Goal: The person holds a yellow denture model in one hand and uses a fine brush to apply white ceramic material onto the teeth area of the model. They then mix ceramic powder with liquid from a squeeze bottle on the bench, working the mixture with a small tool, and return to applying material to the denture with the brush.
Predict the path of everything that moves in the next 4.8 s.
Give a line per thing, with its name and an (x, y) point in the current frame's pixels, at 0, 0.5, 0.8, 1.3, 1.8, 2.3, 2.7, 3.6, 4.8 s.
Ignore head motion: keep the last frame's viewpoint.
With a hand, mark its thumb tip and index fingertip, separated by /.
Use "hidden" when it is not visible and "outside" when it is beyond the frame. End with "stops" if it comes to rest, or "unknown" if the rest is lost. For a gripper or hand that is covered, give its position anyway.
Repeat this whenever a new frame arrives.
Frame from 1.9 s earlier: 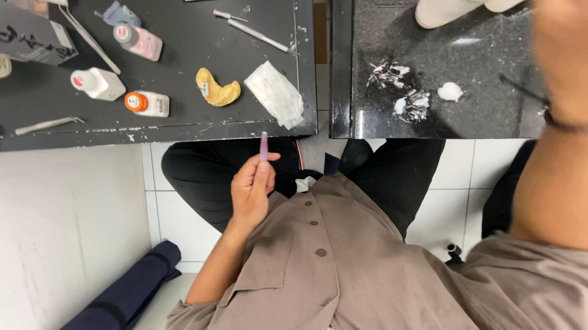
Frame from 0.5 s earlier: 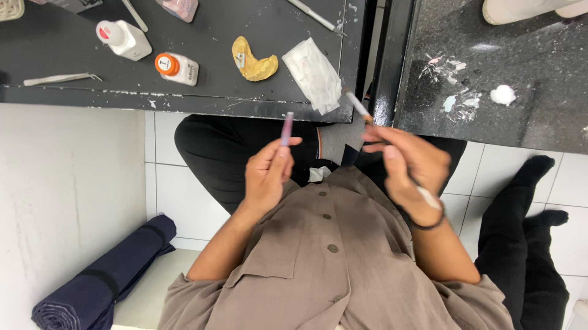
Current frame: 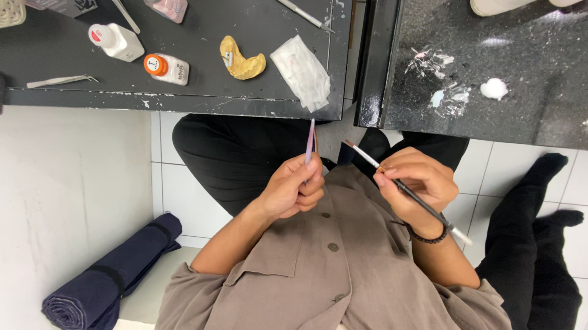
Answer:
yellow denture model: (241, 64) (241, 64) (241, 64) (241, 64) (241, 64) (241, 64) (241, 64) (364, 96) outside
fine black-handled brush: (404, 189) (402, 189) (389, 192) (388, 189) (412, 179) (444, 156) (438, 164) (478, 79) (527, 24)
purple plastic spatula: (309, 152) (314, 160) (318, 163) (319, 166) (314, 152) (290, 88) stops
left hand: (310, 158)/(312, 179) (313, 162)/(320, 181) (319, 165)/(320, 186) (319, 170)/(319, 190) (314, 160)/(323, 172) (292, 96)/(262, 67) (266, 71)/(186, 31) (355, 144)/(334, 39) outside
right hand: (375, 171)/(388, 170) (374, 175)/(384, 169) (362, 178)/(372, 173) (361, 175)/(371, 170) (385, 165)/(399, 160) (434, 144)/(438, 148) (430, 153)/(430, 145) (414, 65)/(444, 72) outside

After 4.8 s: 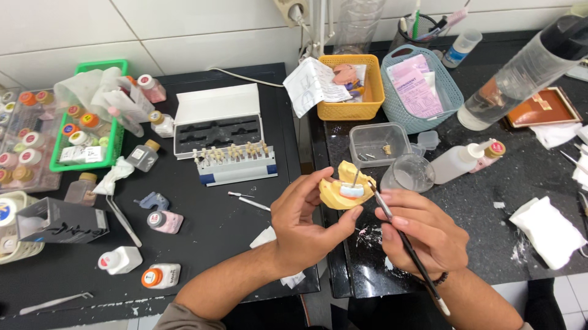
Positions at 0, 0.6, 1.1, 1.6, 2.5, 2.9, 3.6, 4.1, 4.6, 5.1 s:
yellow denture model: (346, 188) (346, 191) (347, 185) (341, 180) (362, 193) (361, 184) (360, 174) (373, 184) (373, 195) (360, 197)
fine black-handled brush: (407, 246) (409, 253) (436, 247) (436, 237) (422, 208) (418, 212) (422, 187) (429, 190) (426, 191) (422, 194)
left hand: (356, 209)/(331, 167) (355, 212)/(331, 174) (353, 210)/(331, 177) (346, 208)/(316, 183) (342, 212)/(350, 159) (354, 214)/(343, 137) (359, 198)/(348, 145) (368, 214)/(362, 174) (376, 236)/(358, 155) (363, 230)/(358, 160)
right hand: (385, 218)/(400, 213) (383, 227)/(401, 222) (420, 219)/(431, 215) (415, 203)/(429, 199) (376, 216)/(408, 184) (369, 207)/(405, 182) (389, 181)/(383, 154) (404, 195)/(401, 161) (397, 179)/(384, 163) (381, 184)/(380, 160)

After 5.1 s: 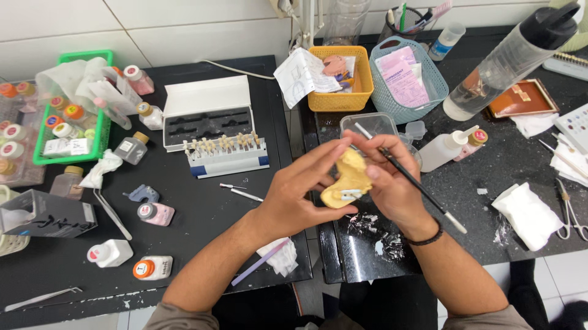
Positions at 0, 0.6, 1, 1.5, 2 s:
yellow denture model: (348, 181) (277, 169) (296, 185) stops
fine black-handled brush: (408, 177) (399, 191) (392, 192) (352, 222) (344, 226)
left hand: (351, 213)/(346, 143) (288, 186)/(272, 138) (308, 203)/(287, 156) (310, 204)/(284, 159) (311, 212)/(288, 159)
right hand: (369, 168)/(368, 146) (390, 168)/(353, 161) (363, 180)/(363, 179) (329, 199)/(328, 190) (322, 205)/(325, 201)

